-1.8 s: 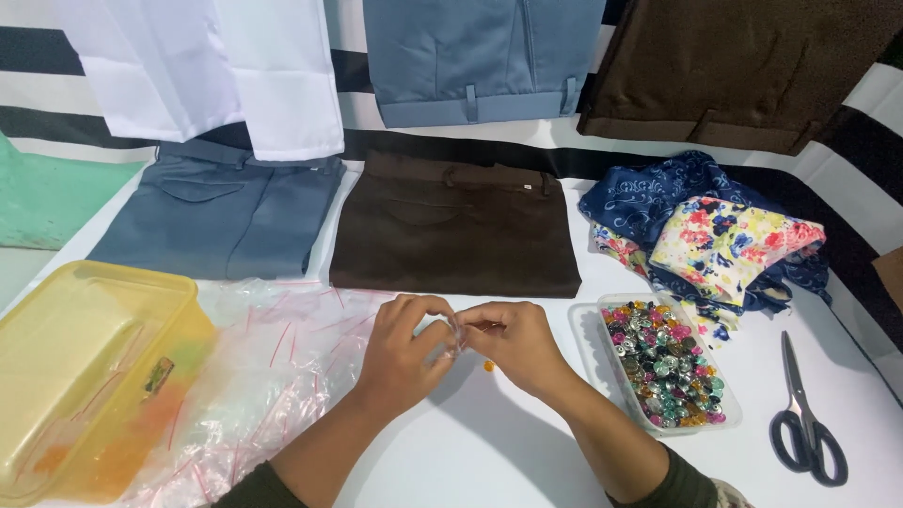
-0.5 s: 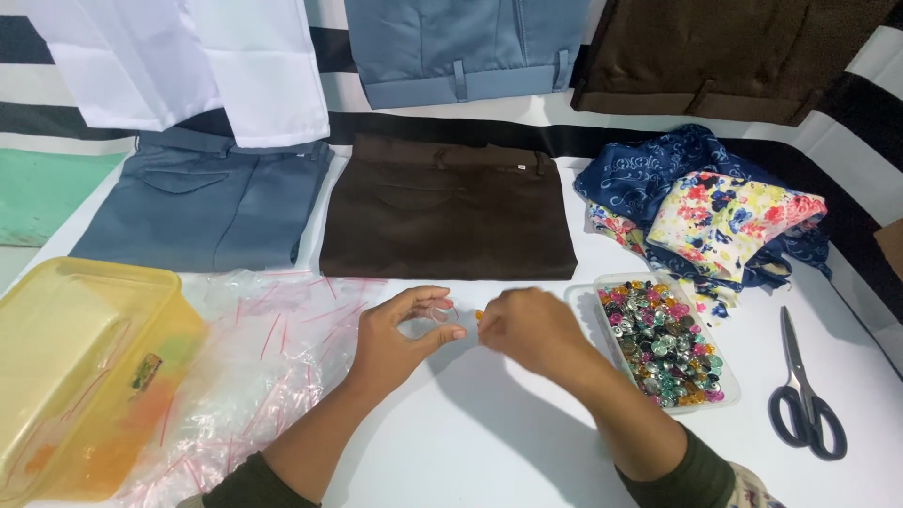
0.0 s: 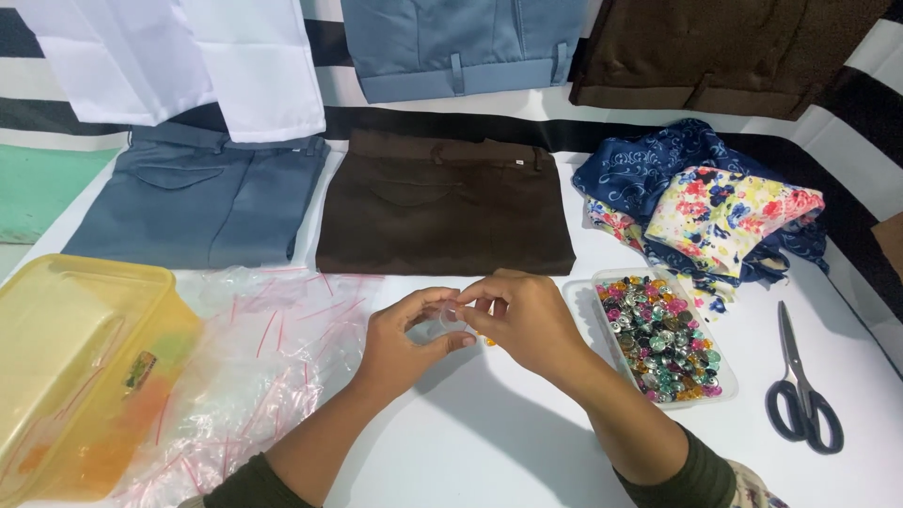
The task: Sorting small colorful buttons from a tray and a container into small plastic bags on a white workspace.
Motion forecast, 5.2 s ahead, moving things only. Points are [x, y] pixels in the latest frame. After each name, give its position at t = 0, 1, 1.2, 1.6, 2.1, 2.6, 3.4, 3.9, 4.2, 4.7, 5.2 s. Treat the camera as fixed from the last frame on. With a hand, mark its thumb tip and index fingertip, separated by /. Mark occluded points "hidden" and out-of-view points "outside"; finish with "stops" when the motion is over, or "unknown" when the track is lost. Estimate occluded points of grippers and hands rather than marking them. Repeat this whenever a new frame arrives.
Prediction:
right hand: [466, 314]/[461, 301] [487, 339]/[502, 340] [489, 338]/[492, 344] [472, 298]/[477, 291] [493, 320]/[491, 321] [496, 334]/[504, 325] [483, 306]/[498, 311] [485, 309]/[486, 318] [488, 333]/[491, 341] [467, 308]/[469, 306] [489, 321]/[494, 317]

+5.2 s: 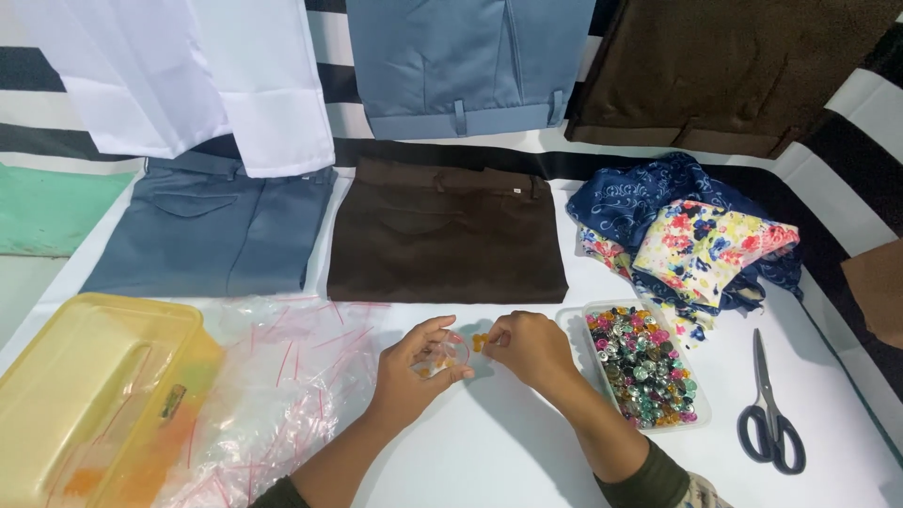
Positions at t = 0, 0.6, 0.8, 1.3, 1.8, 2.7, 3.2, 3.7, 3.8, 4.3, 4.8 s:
small clear plastic bag: [443, 354] [444, 353] [444, 351] [442, 352] [441, 348] [441, 352] [442, 350] [441, 352] [442, 351] [442, 350] [457, 341]
left hand: [473, 373]/[453, 322] [470, 369]/[452, 320] [472, 369]/[453, 322] [471, 370]/[453, 324] [464, 360]/[449, 319] [468, 365]/[450, 319] [468, 364]/[451, 322] [468, 366]/[450, 319] [468, 367]/[450, 320] [471, 367]/[446, 313] [457, 356]/[439, 305]
right hand: [487, 350]/[491, 346] [464, 345]/[460, 341] [472, 333]/[468, 334] [485, 348]/[481, 350] [461, 334]/[459, 330] [487, 335]/[489, 334] [466, 326]/[460, 315] [478, 338]/[474, 336] [480, 340]/[473, 336] [464, 338]/[454, 331] [463, 334]/[460, 330]

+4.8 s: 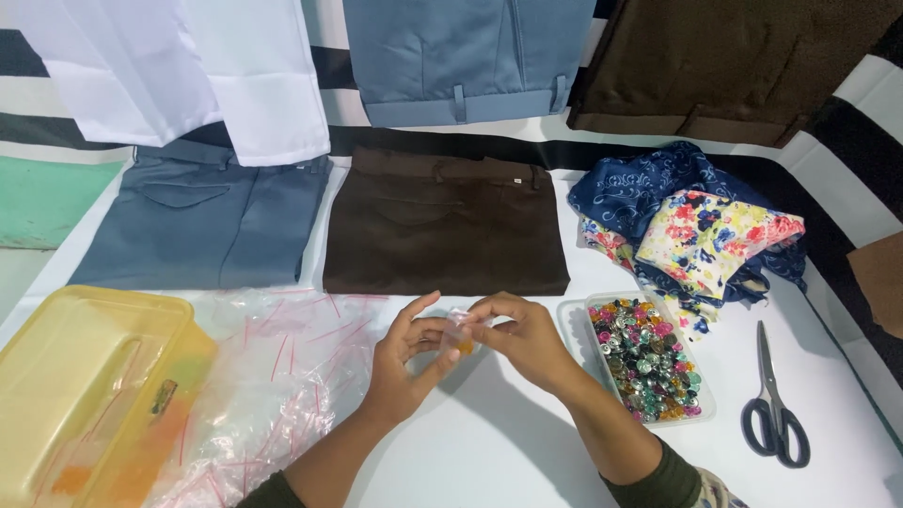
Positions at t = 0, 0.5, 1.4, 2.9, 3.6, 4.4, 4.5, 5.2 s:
small clear plastic bag: [457, 334] [446, 348] [418, 347] hidden hidden hidden hidden hidden
yellow plastic container lid: [82, 394] [82, 394] [82, 394] [79, 391] outside [166, 381] [166, 381] hidden
left hand: [457, 350]/[438, 297] [445, 332]/[447, 330] [411, 332]/[414, 330] outside [114, 415]/[134, 395] [568, 377]/[574, 368] [592, 371]/[596, 363] [622, 358]/[627, 348]
right hand: [463, 327]/[460, 323] [456, 344]/[456, 306] [411, 362]/[409, 343] [92, 442]/[93, 446] [162, 409]/[181, 402] [640, 355]/[637, 347] [652, 358]/[647, 344] [650, 363]/[641, 348]

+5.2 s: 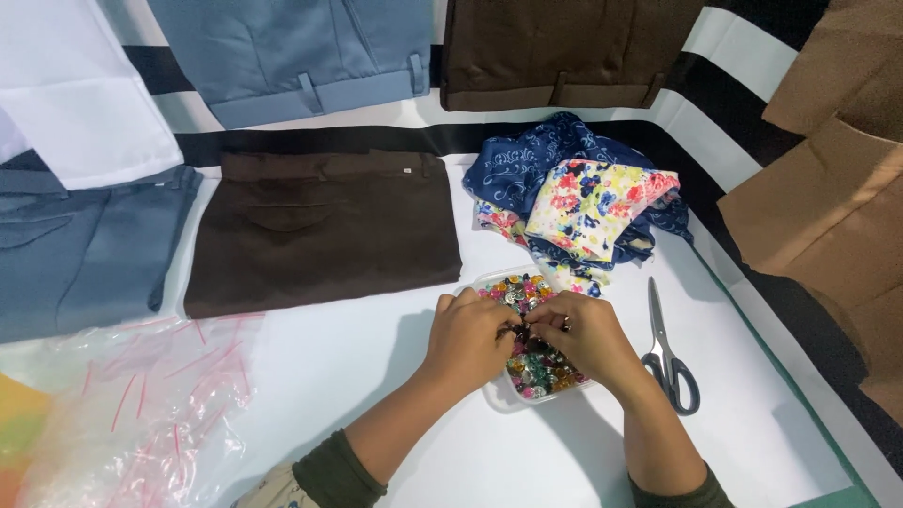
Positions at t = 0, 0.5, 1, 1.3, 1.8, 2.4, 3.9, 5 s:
left hand: [509, 335]/[514, 324] [508, 326]/[515, 317] [501, 318]/[511, 302] [503, 322]/[510, 305] [510, 335]/[520, 320] [502, 299]/[510, 288] [524, 308]/[528, 299] [519, 301]/[522, 293]
right hand: [535, 336]/[527, 322] [542, 308]/[530, 295] [521, 314]/[521, 297] [523, 317]/[519, 306] [535, 318]/[523, 311] [551, 289]/[538, 278] [549, 311]/[538, 296] [545, 296]/[536, 276]

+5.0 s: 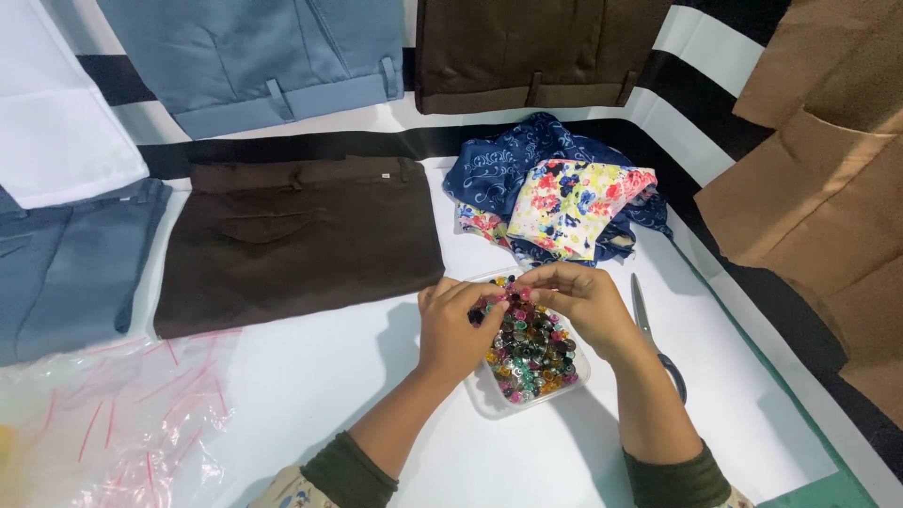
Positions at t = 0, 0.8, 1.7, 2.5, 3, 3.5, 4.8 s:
pink button: [518, 289] [370, 357] hidden [358, 360] [358, 360] [358, 360] hidden
pink button: [504, 299] [345, 368] hidden [344, 366] [344, 366] [344, 366] hidden
pink button: hidden hidden hidden hidden hidden [484, 302] [342, 361]
left hand: [501, 304]/[504, 295] [338, 375]/[343, 370] [349, 359]/[355, 336] [522, 316]/[522, 307] [519, 311]/[517, 306] [488, 317]/[479, 310] [336, 380]/[341, 364]
right hand: [526, 297]/[517, 278] [373, 368]/[358, 354] [407, 346]/[389, 329] [544, 310]/[539, 299] [538, 308]/[534, 299] [516, 303]/[513, 292] [363, 371]/[365, 362]

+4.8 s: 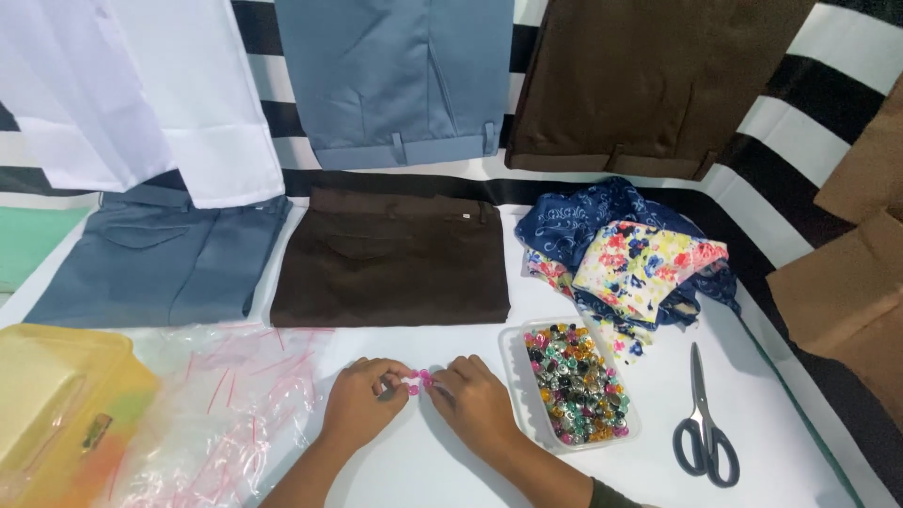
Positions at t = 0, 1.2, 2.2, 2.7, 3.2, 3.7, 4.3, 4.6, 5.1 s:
pink button: hidden hidden hidden hidden [447, 343] [412, 393] stops
left hand: [406, 389]/[412, 376] [421, 375]/[425, 359] [529, 344]/[530, 336] [532, 342]/[528, 334] [443, 350]/[436, 348] [411, 404]/[406, 397] [408, 403]/[401, 393] [416, 395]/[417, 383] [523, 376]/[529, 371]
right hand: [431, 386]/[433, 378] [445, 378]/[441, 363] [552, 342]/[545, 337] [547, 345]/[545, 338] [514, 341]/[518, 332] [428, 390]/[428, 382] [442, 385]/[433, 374] [446, 394]/[441, 380] [601, 382]/[595, 372]

